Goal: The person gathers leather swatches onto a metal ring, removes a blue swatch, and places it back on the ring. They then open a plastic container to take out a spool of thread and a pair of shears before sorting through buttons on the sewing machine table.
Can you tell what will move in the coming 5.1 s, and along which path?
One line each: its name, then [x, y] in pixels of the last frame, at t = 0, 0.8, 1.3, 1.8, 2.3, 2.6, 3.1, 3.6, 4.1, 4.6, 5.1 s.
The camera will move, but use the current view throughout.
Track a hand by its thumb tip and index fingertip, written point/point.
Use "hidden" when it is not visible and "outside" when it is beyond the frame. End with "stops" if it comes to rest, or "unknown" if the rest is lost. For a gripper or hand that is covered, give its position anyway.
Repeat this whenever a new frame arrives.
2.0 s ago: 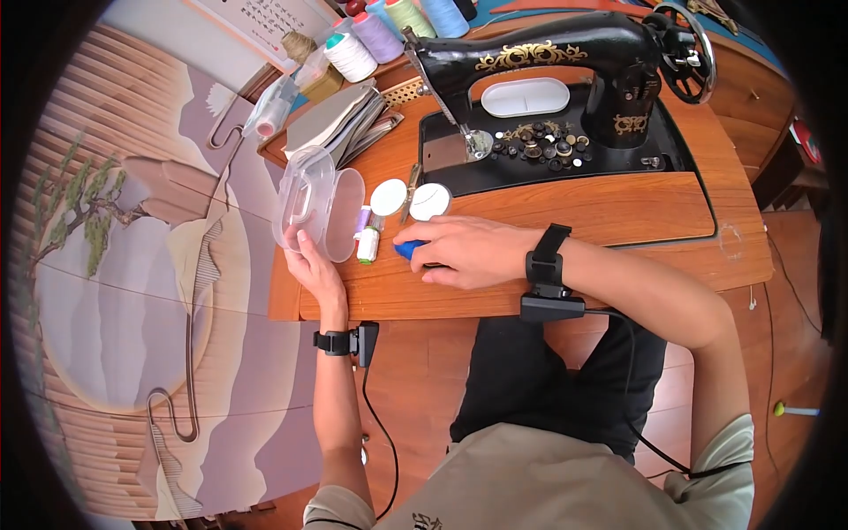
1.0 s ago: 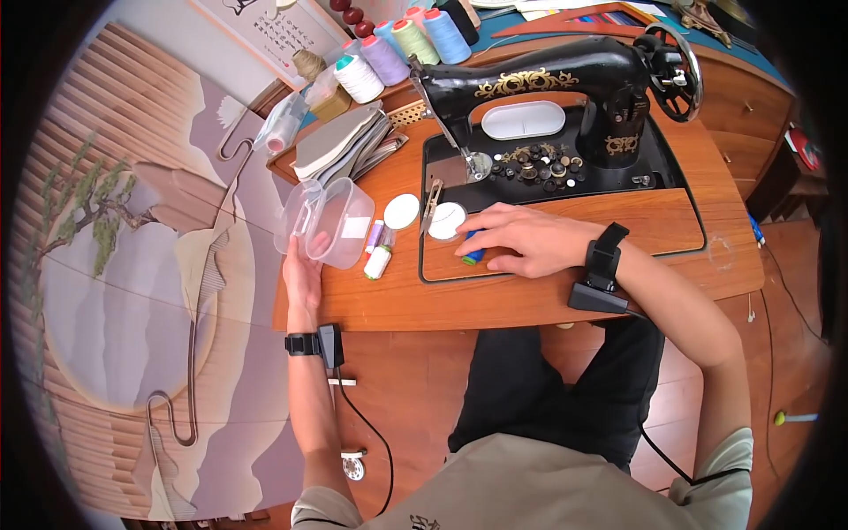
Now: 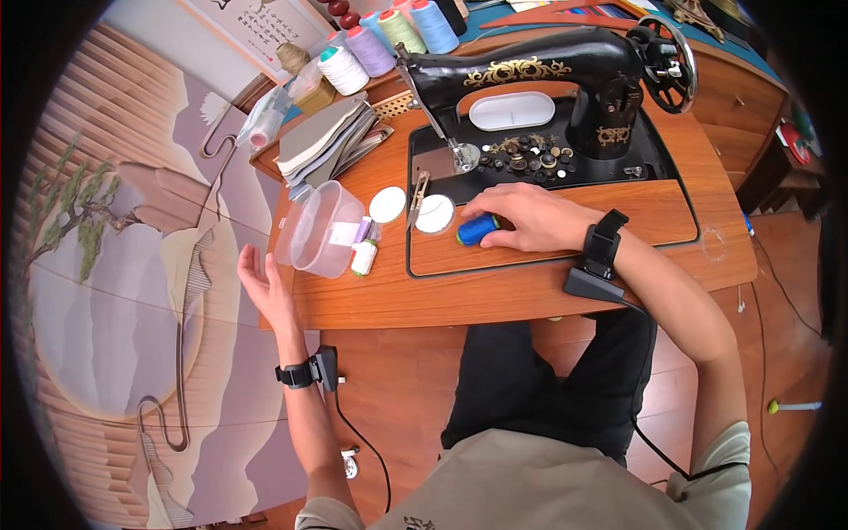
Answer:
blue thread spool: [478, 229] [472, 233] [473, 222] [475, 225] [473, 223] [465, 222] [459, 230] [453, 242] [297, 226] [321, 254] [321, 254]
left hand: [269, 253]/[252, 244] [459, 242]/[453, 228] [412, 232]/[416, 231] [398, 236]/[401, 234] [400, 235]/[401, 227] [442, 235]/[424, 206] [463, 247]/[446, 216] [462, 258]/[437, 227] [307, 227]/[287, 224] [395, 241]/[381, 232] [394, 264]/[382, 242]
right hand: [486, 244]/[468, 219] [478, 250]/[466, 213] [487, 233]/[469, 212] [490, 231]/[471, 214] [491, 232]/[474, 213] [481, 227]/[469, 204] [477, 241]/[471, 212] [475, 243]/[468, 228] [479, 219]/[478, 216] [481, 211]/[485, 211] [483, 209]/[487, 210]

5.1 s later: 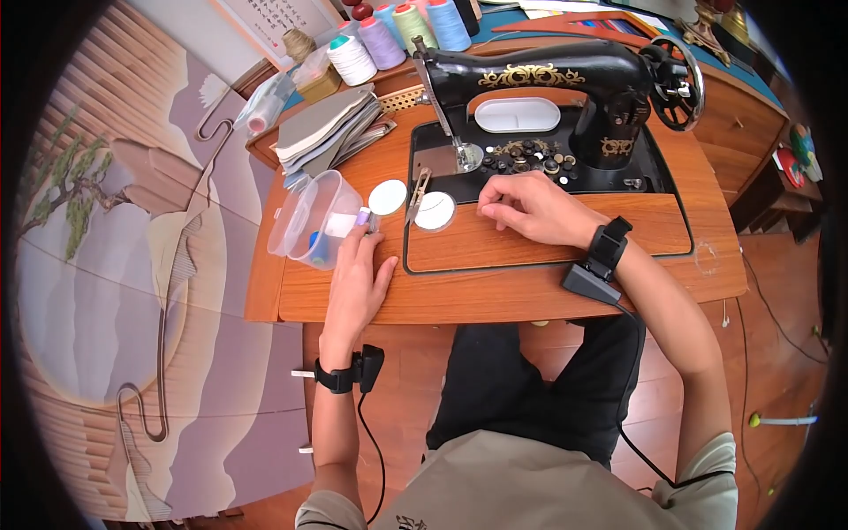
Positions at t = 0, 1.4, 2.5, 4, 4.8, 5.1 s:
metal thread shears: [417, 193] [442, 208] [448, 144] [451, 128] stops
left hand: [391, 259]/[380, 236] [389, 260]/[389, 235] [417, 203]/[435, 198] [460, 142]/[488, 150] [459, 145]/[484, 148] [457, 141]/[481, 153]
right hand: [487, 208]/[490, 210] [465, 197]/[458, 190] [461, 166]/[460, 158] [468, 141]/[468, 164] [466, 143]/[464, 165] [466, 144]/[470, 170]

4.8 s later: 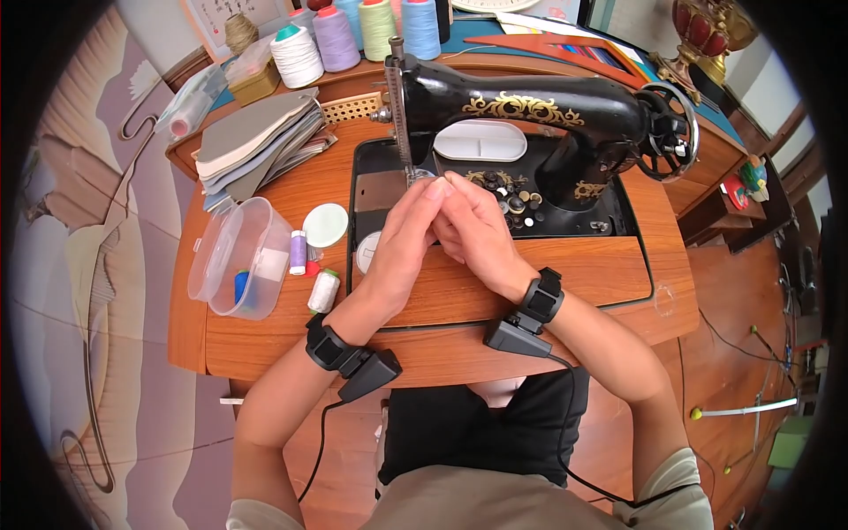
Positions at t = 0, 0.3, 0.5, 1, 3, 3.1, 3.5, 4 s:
metal thread shears: [439, 175] [433, 172] [437, 172] [441, 170] [474, 153] [477, 153] [483, 178] [487, 175]
right hand: [441, 185]/[433, 210] [440, 185]/[439, 216] [438, 186]/[438, 216] [441, 186]/[436, 214] [474, 161]/[453, 196] [479, 157]/[454, 192] [493, 148]/[475, 192] [493, 149]/[494, 188]

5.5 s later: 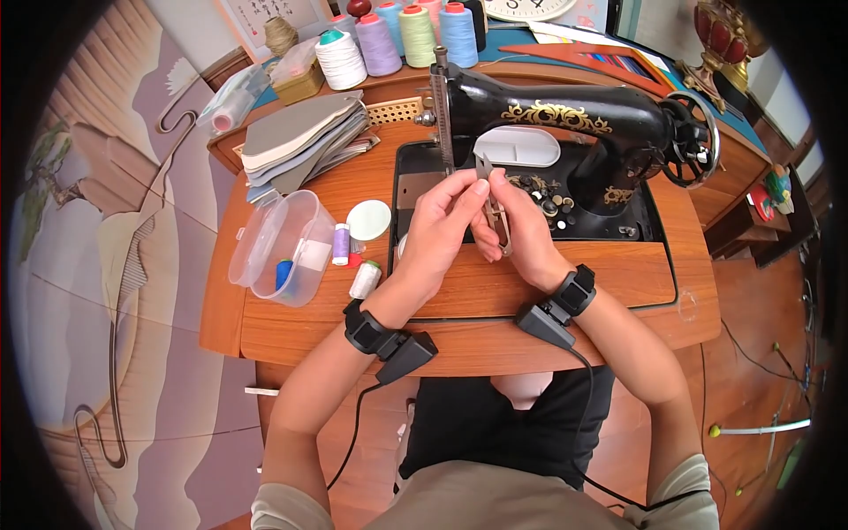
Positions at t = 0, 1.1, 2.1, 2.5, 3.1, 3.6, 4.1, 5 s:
metal thread shears: [493, 205] [476, 223] [477, 225] [478, 223] [475, 222] [468, 223] [470, 224] [470, 232]
right hand: [501, 168]/[476, 220] [491, 184]/[491, 171] [493, 184]/[500, 152] [490, 183]/[501, 151] [483, 184]/[497, 156] [481, 188]/[489, 171] [483, 187]/[488, 171] [490, 189]/[494, 159]

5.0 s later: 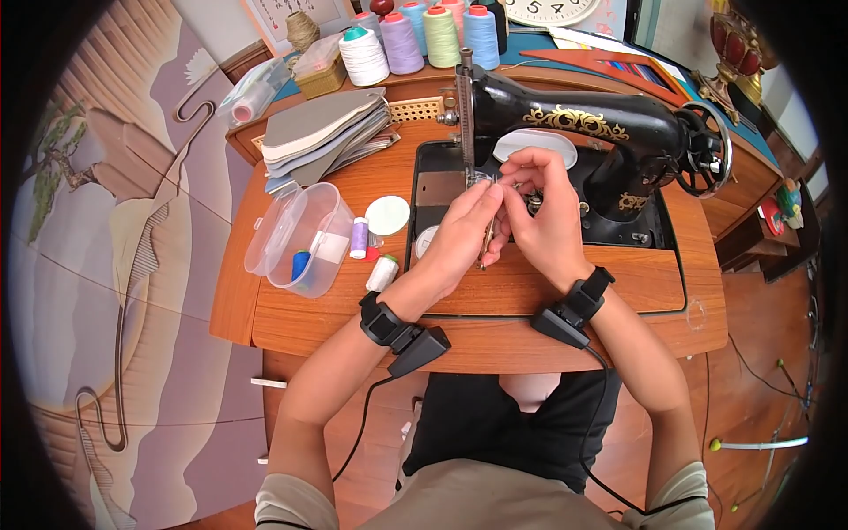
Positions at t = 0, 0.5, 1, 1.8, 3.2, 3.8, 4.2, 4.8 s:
metal thread shears: [489, 231] [490, 221] [494, 223] [497, 215] [428, 173] [457, 319] [452, 312] [392, 336]
left hand: [497, 185]/[516, 199] [489, 177]/[521, 186] [490, 179]/[519, 194] [499, 189]/[512, 206] [437, 150]/[465, 164] [504, 289]/[501, 261] [495, 282]/[493, 259] [427, 302]/[433, 293]
right hand: [509, 190]/[514, 160] [507, 182]/[525, 147] [515, 182]/[525, 141] [510, 189]/[504, 154] [527, 191]/[513, 142] [536, 234]/[486, 210] [514, 252]/[477, 212] [518, 296]/[489, 273]

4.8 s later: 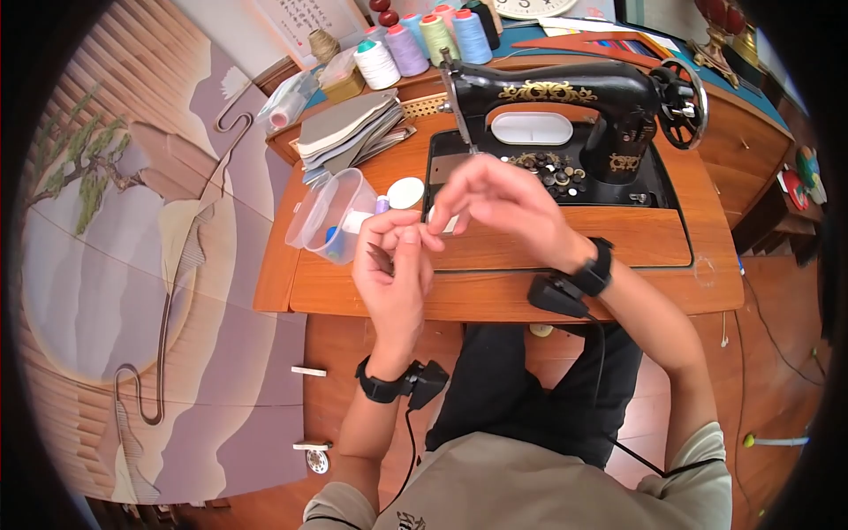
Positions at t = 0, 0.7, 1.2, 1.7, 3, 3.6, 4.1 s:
metal thread shears: [386, 258] [400, 353] [391, 356] [383, 359] [386, 364] [392, 352] [394, 355]
left hand: [413, 232]/[416, 224] [460, 335]/[431, 317] [446, 339]/[423, 325] [438, 341]/[416, 329] [438, 339]/[421, 336] [443, 336]/[429, 332] [443, 335]/[429, 334]
right hand: [477, 217]/[453, 201] [521, 361]/[470, 334] [512, 373]/[472, 344] [499, 389]/[488, 368] [495, 411]/[490, 402] stops

